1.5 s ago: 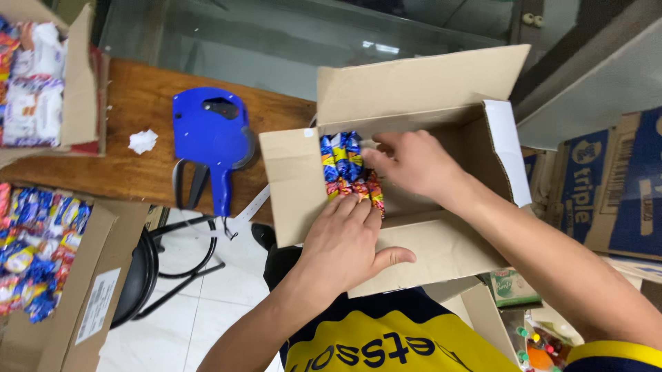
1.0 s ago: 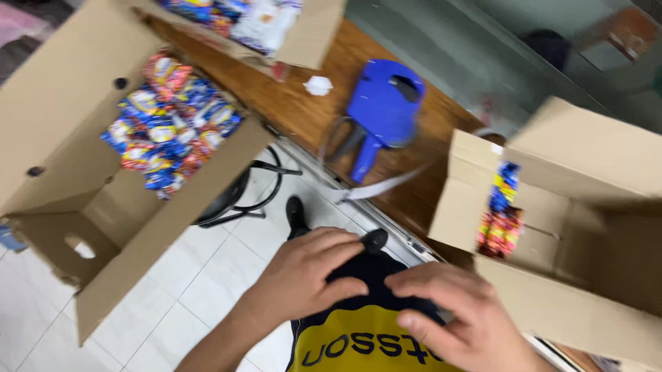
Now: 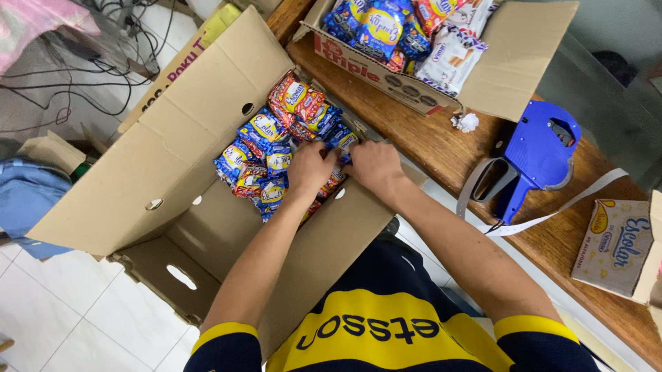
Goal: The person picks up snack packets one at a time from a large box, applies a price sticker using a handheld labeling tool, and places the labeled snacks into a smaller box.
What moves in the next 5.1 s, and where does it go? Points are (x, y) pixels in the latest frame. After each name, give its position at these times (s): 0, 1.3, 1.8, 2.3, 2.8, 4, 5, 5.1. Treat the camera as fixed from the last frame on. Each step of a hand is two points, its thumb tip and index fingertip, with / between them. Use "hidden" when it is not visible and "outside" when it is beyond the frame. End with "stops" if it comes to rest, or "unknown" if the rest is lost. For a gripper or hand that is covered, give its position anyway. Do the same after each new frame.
blue snack packet: (342, 143) (330, 186) (335, 205) (341, 210) (337, 216) (361, 209) (371, 209) (374, 208)
left hand: (337, 151)/(325, 148) (328, 194)/(324, 202) (318, 201)/(320, 201) (336, 218)/(336, 217) (328, 228)/(333, 227) (359, 223)/(360, 221) (358, 222)/(365, 222) (363, 222)/(369, 223)
right hand: (347, 169)/(357, 153) (339, 198)/(341, 194) (349, 205)/(346, 187) (343, 237)/(348, 202) (337, 246)/(346, 220) (380, 221)/(373, 222) (391, 222)/(384, 223) (395, 220)/(388, 222)

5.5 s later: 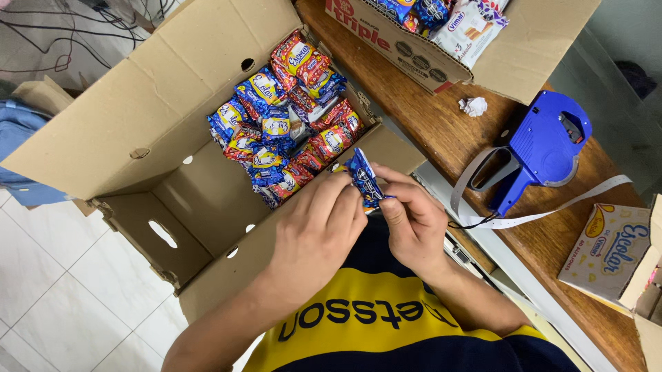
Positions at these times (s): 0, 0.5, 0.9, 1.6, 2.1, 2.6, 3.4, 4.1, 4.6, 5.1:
blue snack packet: (364, 180) (362, 174) (359, 174) (360, 169) (369, 169) (365, 175) (368, 195) (367, 200) stops
left hand: (357, 194)/(356, 189) (361, 197)/(359, 192) (356, 192)/(352, 186) (357, 187)/(355, 184) (356, 182)/(356, 182) (349, 181)/(354, 184) (360, 187)/(356, 173) (364, 193)/(360, 216) (355, 196)/(355, 233) (353, 199)/(357, 230)
right hand: (384, 197)/(378, 199) (382, 195)/(376, 196) (379, 193)/(374, 196) (385, 188)/(379, 191) (393, 183)/(387, 188) (384, 193)/(378, 193) (401, 195)/(392, 199) (377, 211)/(384, 201) (386, 206)/(388, 207) (386, 207)/(387, 206)

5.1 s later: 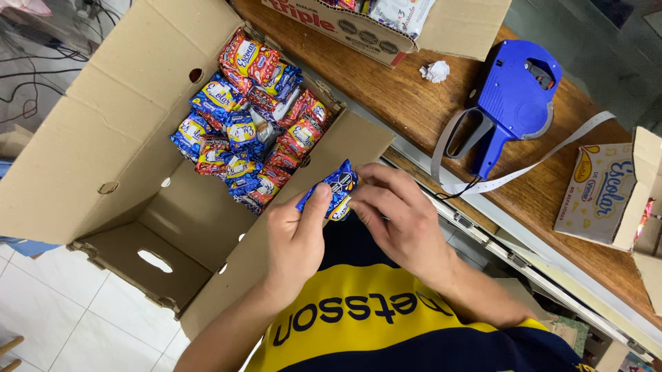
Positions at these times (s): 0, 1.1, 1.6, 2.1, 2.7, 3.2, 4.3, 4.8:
blue snack packet: (336, 192) (337, 187) (339, 182) (340, 185) (342, 192) (349, 190) (353, 201) (347, 200)
left hand: (321, 193)/(332, 223) (332, 187)/(338, 220) (327, 184)/(339, 198) (332, 183)/(344, 164) (321, 186)/(335, 197) (329, 189)/(326, 185) (350, 207)/(342, 196) (331, 196)/(327, 199)
right hand: (351, 196)/(351, 196) (362, 176)/(361, 181) (364, 177)/(364, 177) (355, 185)/(356, 187) (353, 207)/(368, 166) (357, 204)/(368, 177) (355, 206)/(358, 187) (347, 205)/(351, 188)

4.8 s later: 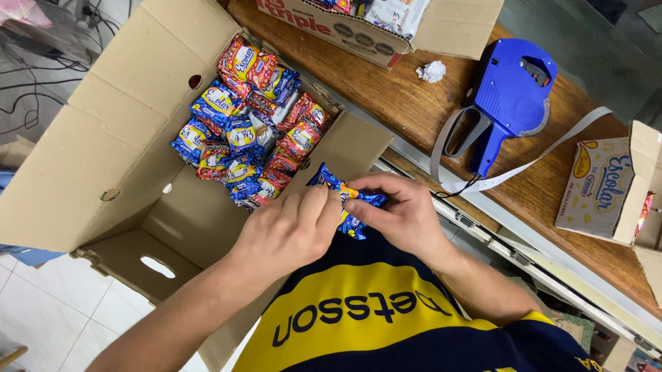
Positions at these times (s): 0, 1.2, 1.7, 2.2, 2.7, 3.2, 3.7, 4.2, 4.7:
blue snack packet: (346, 202) (349, 200) (334, 186) (275, 136) (326, 132) stops
blue snack packet: (217, 103) (217, 103) (217, 103) (208, 100) (212, 113) (293, 147) (440, 201) (545, 232) (586, 248)
left hand: (331, 198)/(327, 200) (337, 190)/(327, 196) (333, 226)/(324, 224) (217, 110)/(200, 116) (218, 119)/(220, 131) (292, 148)/(296, 142) (409, 182)/(414, 182) (495, 205)/(499, 207) (531, 218)/(535, 217)
right hand: (347, 206)/(350, 189) (344, 202)/(346, 187) (344, 184)/(344, 173) (288, 128)/(284, 120) (235, 120)/(229, 88) (308, 155)/(308, 140) (431, 201)/(432, 193) (510, 230)/(516, 221) (539, 242)/(543, 240)

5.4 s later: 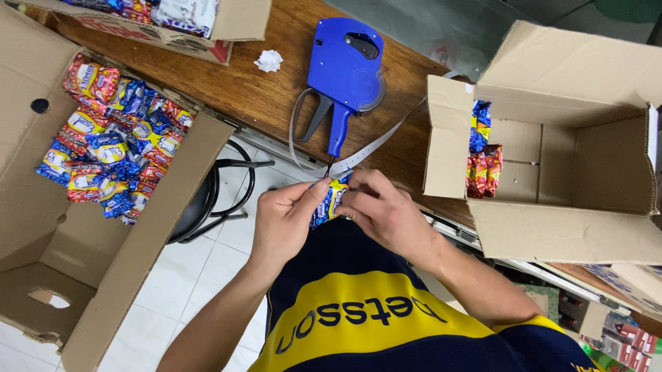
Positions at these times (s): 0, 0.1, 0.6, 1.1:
blue snack packet: (330, 199) (327, 198) (316, 199) (307, 203)
left hand: (323, 188)/(332, 186) (319, 183)/(328, 182) (315, 187)/(323, 182) (308, 188)/(317, 185)
right hand: (337, 205)/(341, 202) (330, 205)/(336, 196) (325, 205)/(331, 202) (320, 205)/(324, 202)

